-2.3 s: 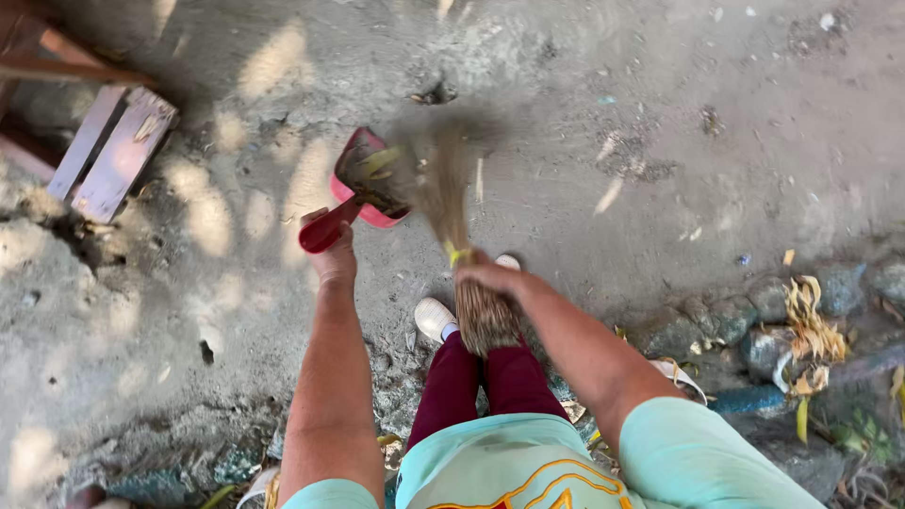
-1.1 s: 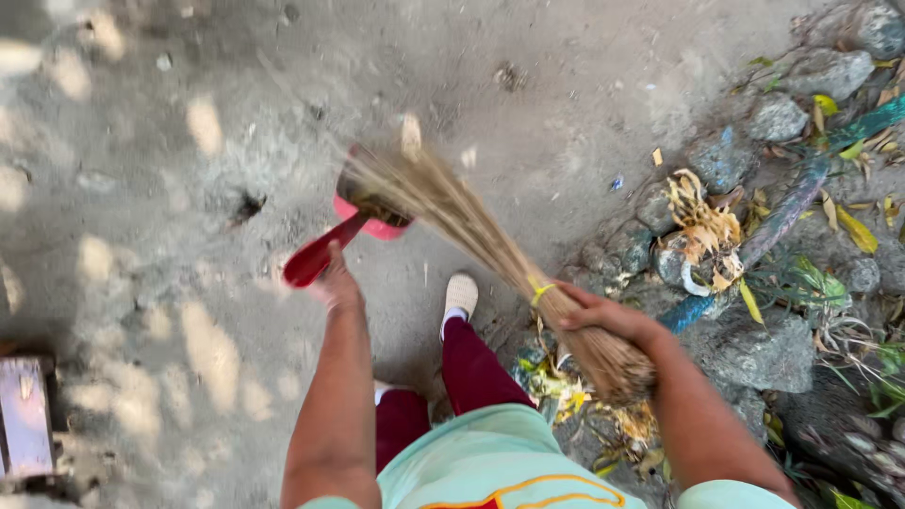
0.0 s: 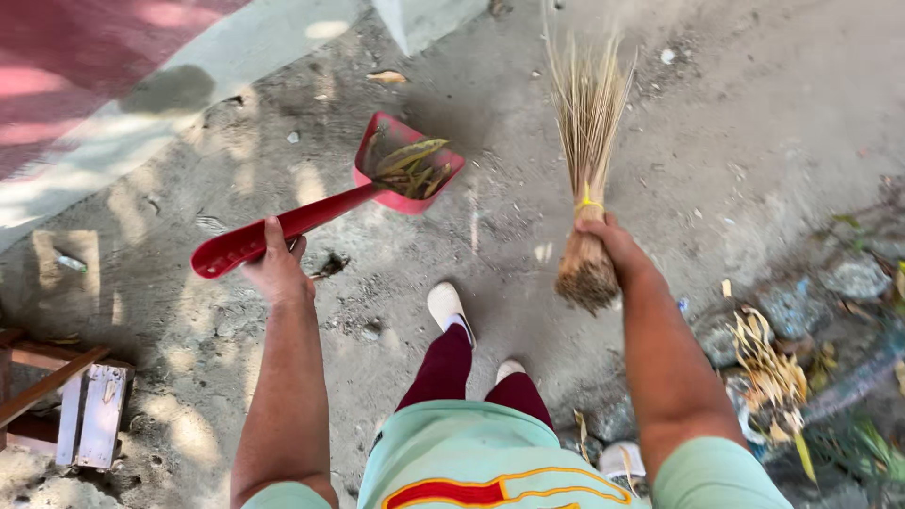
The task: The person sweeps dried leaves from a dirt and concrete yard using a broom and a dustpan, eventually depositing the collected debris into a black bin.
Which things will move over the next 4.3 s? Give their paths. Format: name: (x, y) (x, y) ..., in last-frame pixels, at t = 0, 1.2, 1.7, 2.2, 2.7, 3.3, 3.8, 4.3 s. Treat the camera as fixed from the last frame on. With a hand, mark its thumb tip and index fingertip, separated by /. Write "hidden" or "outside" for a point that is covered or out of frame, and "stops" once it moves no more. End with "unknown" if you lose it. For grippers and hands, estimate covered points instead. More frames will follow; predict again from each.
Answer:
red long-handled dustpan: (371, 189) (294, 190) (292, 213) (297, 443) outside outside outside outside
stick broom with yellow tie: (588, 181) (462, 146) (424, 184) (405, 308) outside outside outside outside
left hand: (270, 224)/(260, 231) (280, 214)/(258, 221) (282, 236)/(268, 246) outside outside outside outside outside
right hand: (581, 224)/(585, 213) (542, 175)/(517, 132) (473, 208)/(455, 166) (500, 294)/(440, 263) (367, 476)/(309, 468) outside outside outside

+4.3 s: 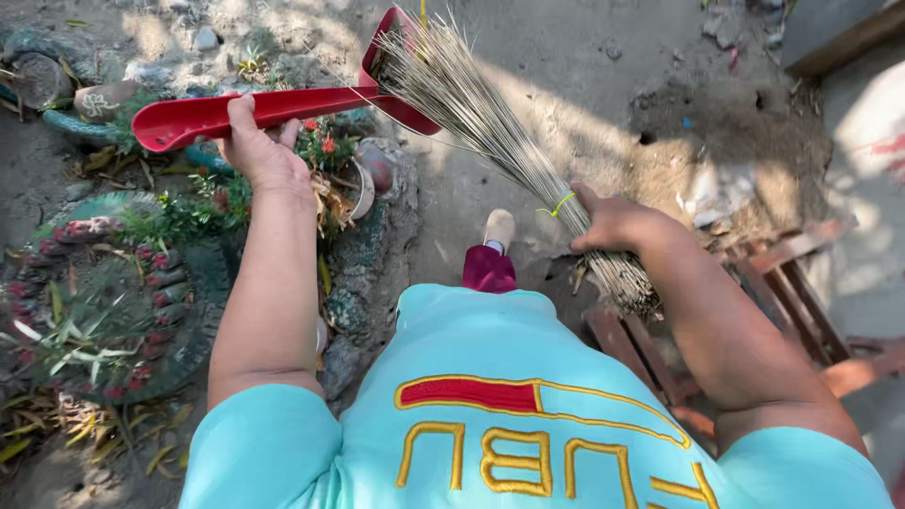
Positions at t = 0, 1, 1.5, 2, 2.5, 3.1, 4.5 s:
red long-handled dustpan: (328, 100) outside outside outside outside outside outside
stick broom with yellow tie: (516, 163) outside outside outside outside outside outside
left hand: (242, 102)/(229, 96) outside outside outside unknown
right hand: (575, 249)/(573, 179) outside outside outside outside outside outside

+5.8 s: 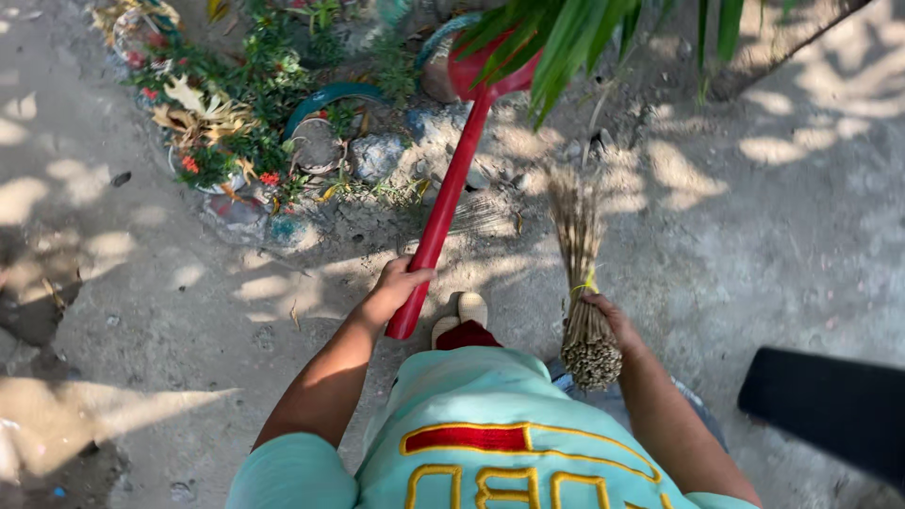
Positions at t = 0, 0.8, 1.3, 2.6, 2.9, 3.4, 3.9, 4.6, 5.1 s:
red long-handled dustpan: (467, 148) (144, 251) (21, 281) outside outside outside outside outside outside
stick broom with yellow tie: (583, 276) (344, 217) (221, 230) outside outside outside outside outside outside
left hand: (433, 277)/(428, 273) (222, 369)/(227, 361) (99, 385)/(113, 376) outside outside outside outside outside outside
right hand: (587, 299)/(575, 307) (370, 268)/(372, 262) (253, 285)/(260, 275) outside outside outside outside outside outside

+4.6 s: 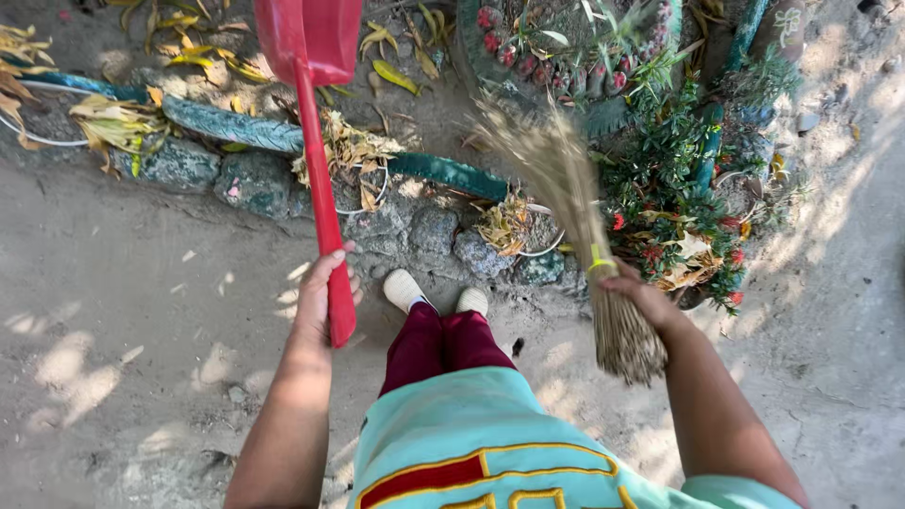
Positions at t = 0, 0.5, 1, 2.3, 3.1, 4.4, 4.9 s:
red long-handled dustpan: (308, 113) (345, 111) (353, 107) (238, 60) (133, 43) (124, 4) outside
stick broom with yellow tie: (584, 238) (584, 236) (498, 189) (396, 128) (391, 137) (454, 29) outside
left hand: (339, 256)/(353, 247) (371, 254)/(379, 247) (375, 209)/(384, 212) (234, 97)/(210, 78) outside outside/(10, 15) (239, 15)/(222, 21)
right hand: (602, 279)/(601, 263) (617, 278)/(603, 267) (527, 224)/(509, 231) (439, 182)/(429, 173) (399, 160)/(413, 142) (503, 82)/(502, 94) (523, 5)/(512, 19)

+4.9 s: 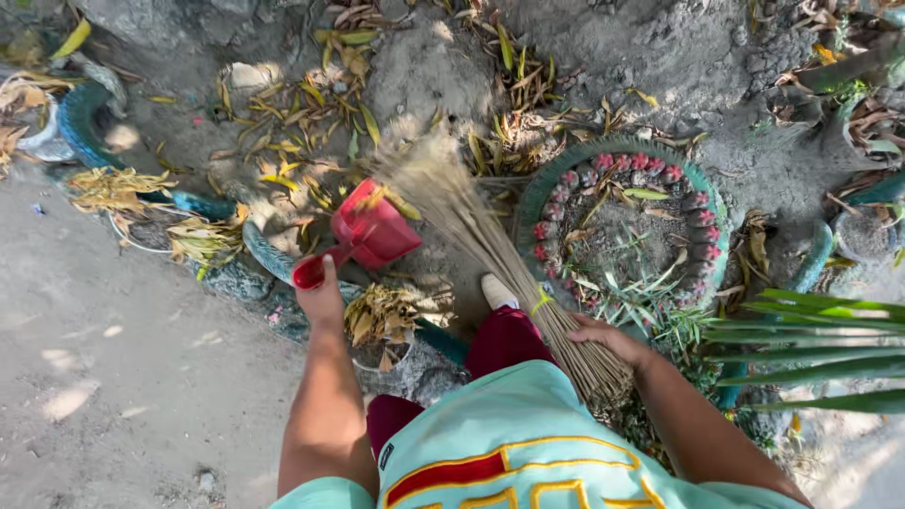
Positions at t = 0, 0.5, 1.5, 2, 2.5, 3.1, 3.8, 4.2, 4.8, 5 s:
red long-handled dustpan: (359, 238) (366, 224) (380, 196) (330, 118) (360, 54) (362, 41) (374, 9) (377, 12) (371, 5) (371, 2)
stick broom with yellow tie: (512, 271) (513, 240) (545, 169) (515, 150) (510, 142) (578, 116) (523, 65) (534, 98) (519, 78) (522, 66)
left hand: (328, 257)/(314, 255) (338, 244)/(317, 239) (354, 215)/(337, 211) (274, 138)/(260, 148) (310, 48)/(300, 52) (297, 6)/(285, 13) outside outside outside outside
right hand: (566, 325)/(556, 317) (571, 297)/(557, 288) (587, 192)/(566, 205) (560, 184)/(543, 198) (529, 166)/(525, 183) (573, 135)/(569, 158) (544, 111)/(535, 112) (545, 118)/(537, 136) (538, 102)/(529, 115) (568, 110)/(556, 108)

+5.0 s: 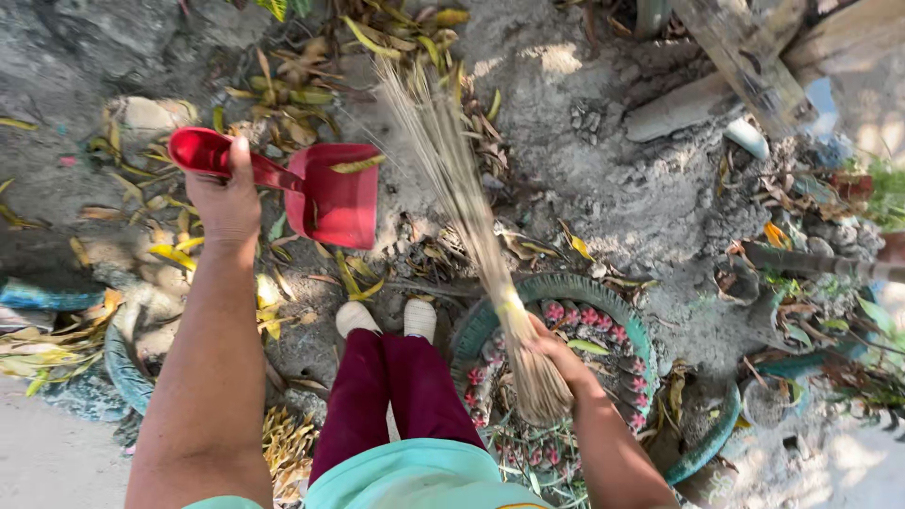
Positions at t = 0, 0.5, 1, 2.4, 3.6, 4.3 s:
red long-handled dustpan: (300, 184) (263, 169) (265, 160) (129, 284) (114, 301) outside
stick broom with yellow tie: (484, 254) (458, 225) (460, 218) (434, 166) (446, 235) (401, 408)
left hand: (240, 142)/(230, 141) (174, 140)/(171, 141) (167, 133)/(160, 134) (14, 336)/(5, 348) (8, 364)/(7, 377) outside
right hand: (523, 336)/(511, 308) (472, 282)/(468, 276) (465, 260)/(469, 253) (476, 198)/(488, 212) (508, 279)/(500, 294) (460, 413)/(466, 436)

